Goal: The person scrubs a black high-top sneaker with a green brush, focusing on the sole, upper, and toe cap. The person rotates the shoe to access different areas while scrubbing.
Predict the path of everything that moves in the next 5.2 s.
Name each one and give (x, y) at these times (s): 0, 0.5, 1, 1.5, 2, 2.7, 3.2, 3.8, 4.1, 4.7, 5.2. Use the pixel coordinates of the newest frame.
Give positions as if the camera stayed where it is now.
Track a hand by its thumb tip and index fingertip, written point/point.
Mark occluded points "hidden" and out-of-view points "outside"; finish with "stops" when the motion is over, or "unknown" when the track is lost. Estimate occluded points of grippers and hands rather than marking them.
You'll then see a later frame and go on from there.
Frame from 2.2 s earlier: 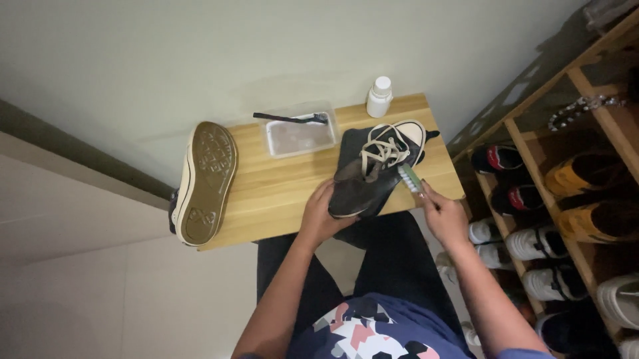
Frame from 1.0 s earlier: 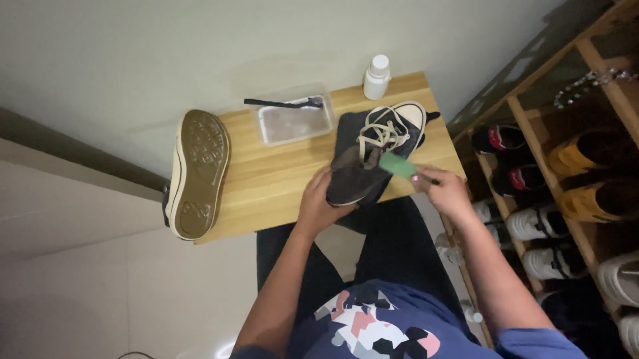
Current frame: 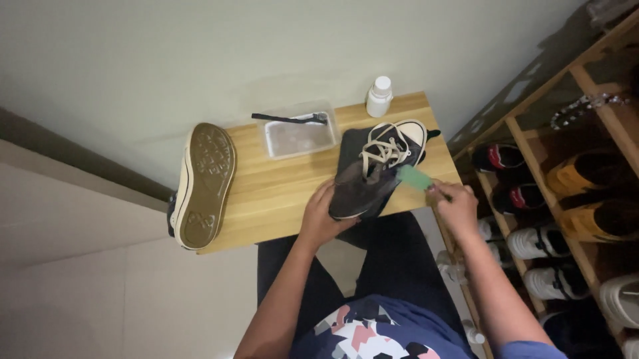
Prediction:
green scrubbing brush: (421, 182) (404, 193) (407, 192) (422, 181) (412, 186) (426, 170) (431, 162) (392, 193) (386, 195) (374, 199) (373, 200)
right hand: (438, 197)/(433, 186) (422, 205)/(414, 199) (423, 203)/(415, 198) (434, 194)/(432, 185) (429, 196)/(421, 193) (440, 185)/(435, 180) (442, 178)/(439, 168) (409, 191)/(401, 190) (402, 190)/(398, 188) (390, 197)/(386, 194) (389, 199)/(385, 194)

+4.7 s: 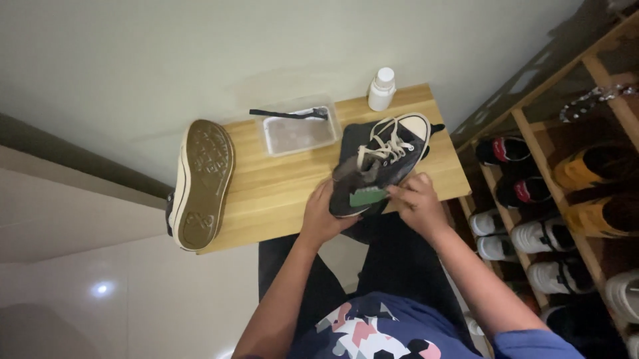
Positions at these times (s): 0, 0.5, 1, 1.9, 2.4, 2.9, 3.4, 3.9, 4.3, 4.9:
green scrubbing brush: (375, 195) (374, 196) (374, 192) (379, 191) (400, 183) (390, 195) (405, 188) (417, 176) (431, 162) (434, 134)
right hand: (391, 193)/(387, 191) (391, 196)/(386, 191) (390, 191)/(385, 190) (393, 191)/(392, 189) (416, 181)/(413, 182) (410, 200)/(405, 192) (424, 189)/(419, 193) (434, 185)/(429, 184) (446, 172)/(441, 171) (451, 147)/(450, 141)

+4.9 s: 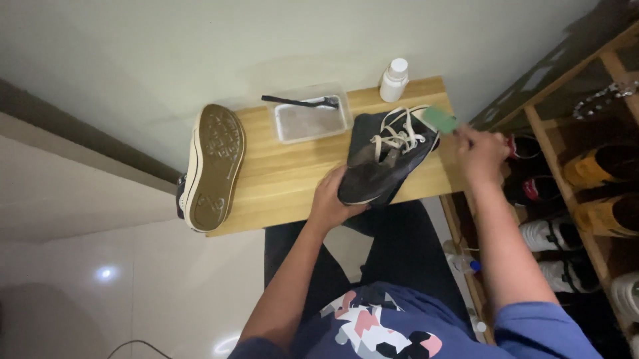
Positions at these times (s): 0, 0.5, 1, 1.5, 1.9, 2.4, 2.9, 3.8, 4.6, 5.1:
green scrubbing brush: (445, 125) (436, 132) (437, 154) (388, 189) (420, 162) (399, 170) (388, 175) (416, 158) (415, 162) (431, 157)
right hand: (461, 138)/(461, 133) (446, 150)/(445, 146) (450, 161)/(447, 167) (399, 187)/(405, 187) (435, 166)/(438, 169) (410, 170)/(415, 168) (401, 174)/(406, 172) (428, 156)/(431, 159) (429, 162)/(431, 164) (445, 162)/(448, 162)

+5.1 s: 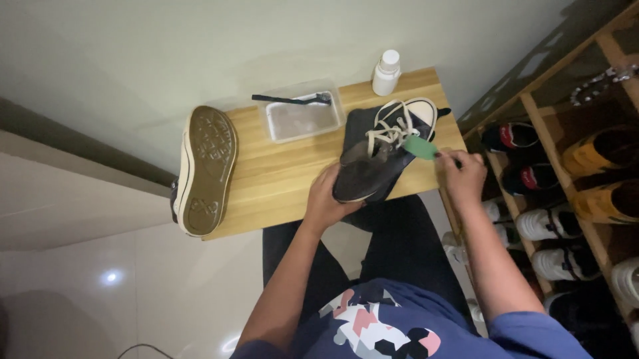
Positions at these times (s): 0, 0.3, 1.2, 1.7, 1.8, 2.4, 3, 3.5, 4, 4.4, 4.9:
green scrubbing brush: (426, 151) (428, 149) (432, 150) (446, 138) (438, 141) (450, 135) (452, 128) (444, 121) (440, 119) (435, 114) (427, 123)
right hand: (441, 155)/(444, 156) (435, 157)/(438, 157) (449, 160)/(450, 159) (459, 148)/(458, 144) (455, 150)/(455, 148) (468, 142)/(467, 143) (469, 134)/(476, 138) (458, 126)/(463, 129) (452, 130)/(458, 128) (448, 126)/(452, 125) (439, 131)/(442, 130)

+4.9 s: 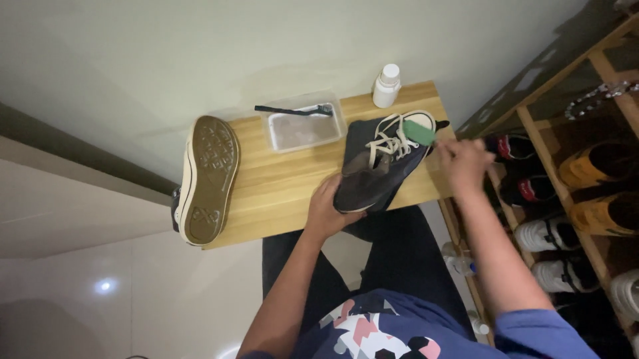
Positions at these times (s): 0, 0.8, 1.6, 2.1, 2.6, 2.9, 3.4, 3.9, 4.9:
black high-top sneaker with white laces: (383, 161) (383, 160) (381, 162) (390, 157) (392, 151) stops
green scrubbing brush: (425, 137) (420, 158) (418, 169) (411, 176) (402, 174) (387, 184) (387, 184) (396, 180) (387, 186)
left hand: (367, 210)/(349, 169) (363, 210)/(349, 171) (369, 209)/(339, 162) (383, 174)/(374, 168) (373, 167)/(373, 163) (374, 169)/(373, 169) (379, 171)/(378, 172) stops
right hand: (437, 145)/(440, 144) (430, 168)/(432, 163) (433, 175)/(434, 171) (425, 183)/(427, 181) (419, 189)/(412, 188) (397, 201)/(390, 196) (394, 206)/(386, 203) (402, 202)/(396, 198) (393, 207)/(389, 210)

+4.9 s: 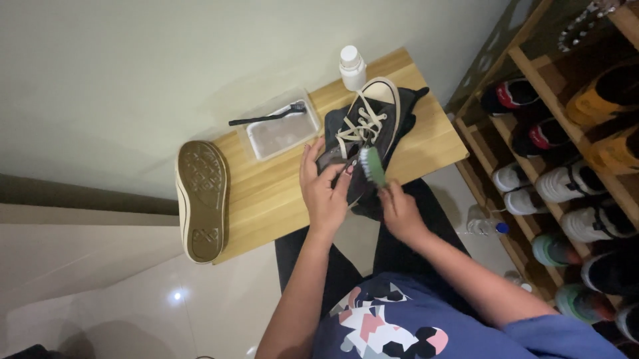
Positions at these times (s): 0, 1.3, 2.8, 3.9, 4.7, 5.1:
black high-top sneaker with white laces: (362, 139) (368, 143) (372, 144) (374, 145) (373, 153) (367, 150)
green scrubbing brush: (375, 172) (407, 161) (398, 165) (386, 160) (393, 169) (397, 148)
left hand: (348, 168)/(351, 167) (383, 189)/(382, 190) (375, 180)/(366, 153) (367, 178)/(370, 172) (375, 187)/(382, 189) (364, 188)/(347, 169)
right hand: (385, 191)/(382, 195) (422, 180)/(417, 183) (405, 171)/(415, 170) (402, 166)/(393, 154) (413, 176)/(409, 171) (412, 157)/(405, 141)

